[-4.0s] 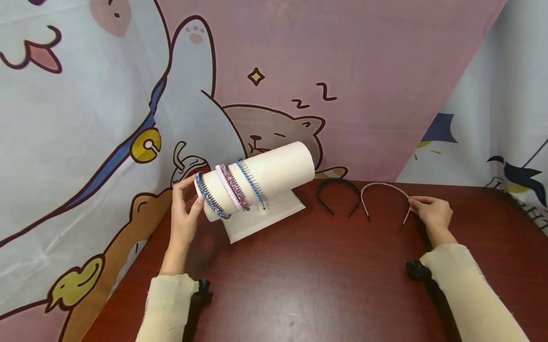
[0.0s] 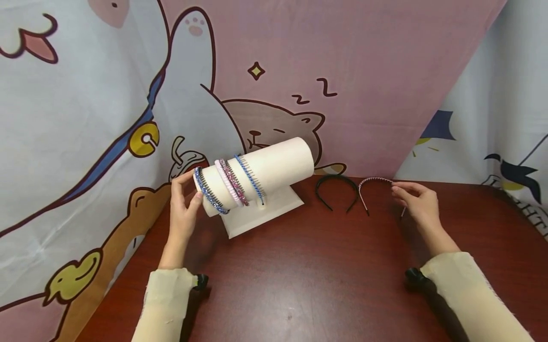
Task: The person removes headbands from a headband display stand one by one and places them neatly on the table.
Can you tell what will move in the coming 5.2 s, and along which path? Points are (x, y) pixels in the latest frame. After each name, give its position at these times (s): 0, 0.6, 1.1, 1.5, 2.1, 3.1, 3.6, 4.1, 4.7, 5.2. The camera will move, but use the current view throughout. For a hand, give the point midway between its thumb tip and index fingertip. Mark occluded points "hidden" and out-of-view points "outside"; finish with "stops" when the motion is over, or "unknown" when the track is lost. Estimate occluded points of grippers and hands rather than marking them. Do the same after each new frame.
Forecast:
right hand: (400, 186) (385, 185) (371, 185) (354, 185) (328, 185) (285, 195) (270, 194) (266, 192) (269, 193) (276, 190)

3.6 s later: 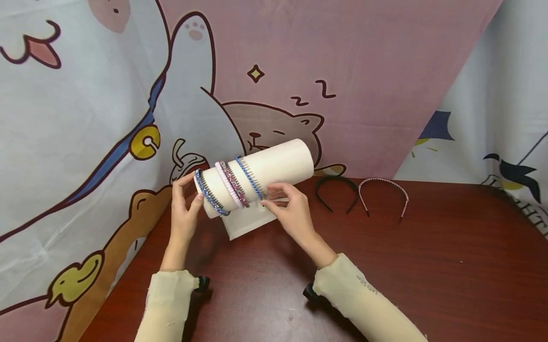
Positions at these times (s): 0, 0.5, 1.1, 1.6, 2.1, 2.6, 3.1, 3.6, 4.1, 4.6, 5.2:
thin blue toothed headband: (251, 179) (251, 178) (253, 178) (258, 179) (271, 175) (289, 169) (302, 165) (309, 162) (318, 160) (334, 170) (338, 177)
right hand: (270, 195) (266, 194) (269, 194) (276, 191) (291, 188) (307, 183) (321, 180) (329, 178) (340, 174) (359, 177) (369, 181)

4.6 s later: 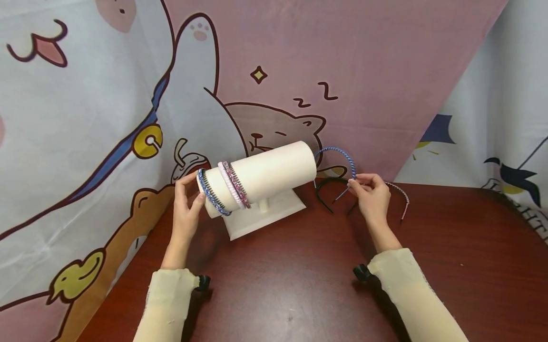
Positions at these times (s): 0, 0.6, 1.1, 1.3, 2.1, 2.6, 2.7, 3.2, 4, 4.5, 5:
thin blue toothed headband: (335, 171) (339, 178) (345, 193) (347, 197) (355, 202) (362, 202) (363, 202) (371, 202) (383, 202) (391, 205) (397, 206)
right hand: (360, 179) (370, 183) (379, 187) (381, 190) (389, 196) (397, 198) (398, 198) (406, 198) (421, 200) (429, 202) (437, 204)

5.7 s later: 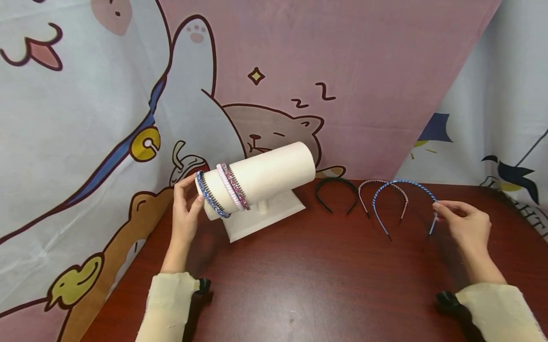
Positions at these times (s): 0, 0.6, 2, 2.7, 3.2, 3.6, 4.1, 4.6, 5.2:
thin blue toothed headband: (404, 205) (417, 204) (442, 197) hidden hidden hidden (435, 202) stops
right hand: (445, 203) (458, 203) (486, 199) unknown

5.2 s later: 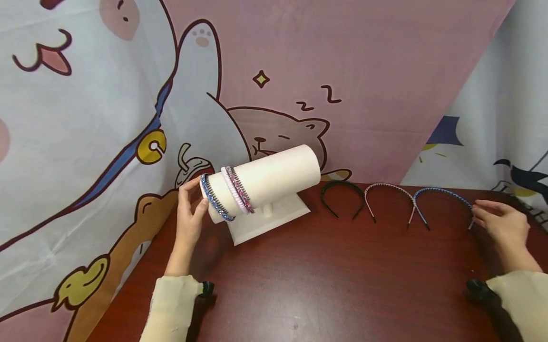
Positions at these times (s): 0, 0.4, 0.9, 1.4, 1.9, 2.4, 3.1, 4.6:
right hand: (484, 207) (470, 205) (451, 202) (422, 201) (385, 201) (354, 203) (317, 204) (260, 226)

